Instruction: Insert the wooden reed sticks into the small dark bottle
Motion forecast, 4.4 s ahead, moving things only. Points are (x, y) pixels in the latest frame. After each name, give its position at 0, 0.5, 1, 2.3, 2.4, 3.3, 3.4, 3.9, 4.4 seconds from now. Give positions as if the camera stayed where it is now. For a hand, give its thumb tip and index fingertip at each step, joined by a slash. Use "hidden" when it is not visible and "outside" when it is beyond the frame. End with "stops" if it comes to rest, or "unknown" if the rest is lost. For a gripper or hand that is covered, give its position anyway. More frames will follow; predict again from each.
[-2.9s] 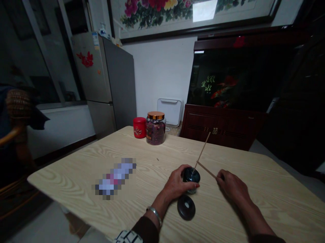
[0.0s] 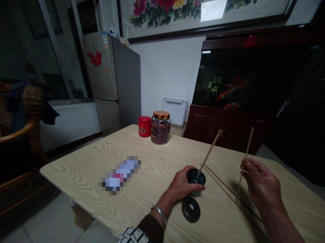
wooden reed stick: (244, 165) (232, 145) (216, 153) (216, 153) (216, 153) hidden hidden hidden hidden
wooden reed stick: hidden hidden hidden (246, 161) (240, 157) (222, 144) (215, 144) hidden hidden
right hand: (243, 162)/(245, 161) (229, 148)/(231, 148) (210, 165)/(210, 164) (245, 163)/(248, 158) (237, 159)/(240, 155) (216, 149)/(218, 147) (209, 152)/(211, 151) (227, 179)/(225, 181) (231, 184)/(230, 188)

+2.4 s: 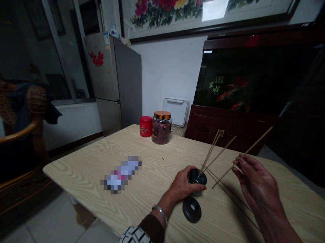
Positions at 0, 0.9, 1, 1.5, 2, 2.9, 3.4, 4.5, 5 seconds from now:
wooden reed stick: (242, 157) (224, 144) (217, 144) hidden hidden hidden hidden hidden hidden
wooden reed stick: hidden hidden hidden hidden hidden hidden (219, 185) (227, 190) (237, 153)
right hand: (239, 160)/(243, 156) (218, 150)/(220, 147) (211, 153)/(213, 151) (228, 180)/(227, 182) (233, 185)/(232, 189) (217, 152)/(219, 150) (223, 165)/(220, 166) (222, 179)/(226, 187) (228, 158)/(230, 154)

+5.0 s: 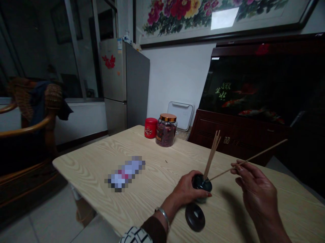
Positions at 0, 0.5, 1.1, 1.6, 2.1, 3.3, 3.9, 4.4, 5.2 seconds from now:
small dark glass bottle: (202, 187) (202, 187) (202, 187) (202, 182) (206, 165) (206, 165) (204, 166) (201, 175) (200, 180)
wooden reed stick: (247, 161) (240, 151) hidden hidden hidden hidden hidden hidden hidden
bundle of wooden reed sticks: hidden hidden (209, 151) (208, 149) (211, 138) (211, 138) (211, 140) (242, 134) (224, 199)
left hand: (212, 198)/(204, 177) (212, 198)/(203, 176) (211, 198)/(203, 176) (206, 202)/(196, 167) (197, 176)/(196, 171) (203, 157)/(199, 125) (199, 180)/(195, 162) (204, 186)/(200, 165) (206, 193)/(202, 172)
right hand: (236, 165)/(238, 161) (230, 159)/(232, 155) (209, 177)/(212, 173) (201, 183)/(204, 172) unknown

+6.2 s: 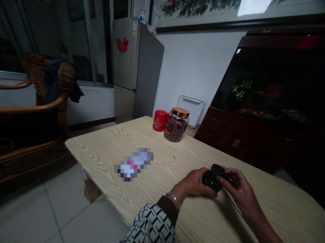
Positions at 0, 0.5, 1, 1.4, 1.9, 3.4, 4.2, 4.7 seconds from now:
small dark glass bottle: (211, 183) (214, 181) (214, 183) (213, 182) (214, 181) (232, 214) (249, 224) (249, 224)
round black lid: (219, 171) (220, 173) (220, 173) (220, 173) (219, 174) (231, 193) (253, 205) (253, 205)
left hand: (218, 199)/(214, 176) (218, 200)/(214, 173) (219, 200)/(214, 173) (219, 200)/(214, 173) (218, 199)/(215, 174) (212, 222)/(208, 183) (237, 129)/(225, 163) (220, 137)/(214, 165)
right hand: (221, 176)/(226, 172) (217, 180)/(221, 161) (235, 170)/(235, 160) (242, 171)/(240, 163) (223, 176)/(224, 159) (225, 199)/(225, 179) outside (314, 169)/(308, 205)

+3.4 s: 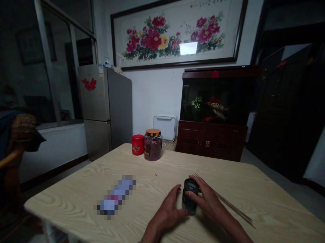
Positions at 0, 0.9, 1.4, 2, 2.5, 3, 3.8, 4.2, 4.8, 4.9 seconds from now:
left hand: (187, 216)/(181, 185) (172, 141)/(174, 164) (170, 148)/(172, 168) (198, 212)/(194, 192) (194, 206)/(190, 190) stops
right hand: (189, 192)/(189, 177) (230, 142)/(226, 166) (216, 151)/(221, 172) (185, 190)/(190, 184) (184, 189)/(187, 179) (185, 188)/(185, 175) (186, 190)/(185, 177) (195, 191)/(182, 182) (185, 184)/(188, 180) (190, 188)/(185, 181)

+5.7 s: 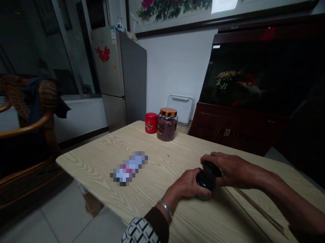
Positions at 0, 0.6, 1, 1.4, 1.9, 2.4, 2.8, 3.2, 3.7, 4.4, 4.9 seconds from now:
small dark glass bottle: (205, 184) (202, 179) (201, 176) stops
round black lid: (212, 169) (215, 207) (210, 210) stops
wooden reed stick: hidden hidden hidden hidden (249, 148) (223, 145) (214, 147) stops
wooden reed stick: hidden hidden hidden hidden hidden hidden hidden hidden (249, 157) (223, 145) (218, 145)
left hand: (212, 198)/(208, 178) (211, 190)/(202, 168) (212, 189)/(202, 170) (212, 189)/(202, 170) (212, 187)/(204, 167) (213, 186)/(204, 167) (212, 184)/(204, 165) stops
right hand: (218, 179)/(206, 166) (214, 213)/(223, 204) (233, 197)/(231, 196) (234, 192)/(231, 195) (241, 155)/(240, 156) (216, 155)/(217, 157) (225, 160)/(224, 163) (231, 179)/(232, 182) (251, 149)/(251, 151) (220, 148)/(221, 150) (231, 173)/(233, 175)

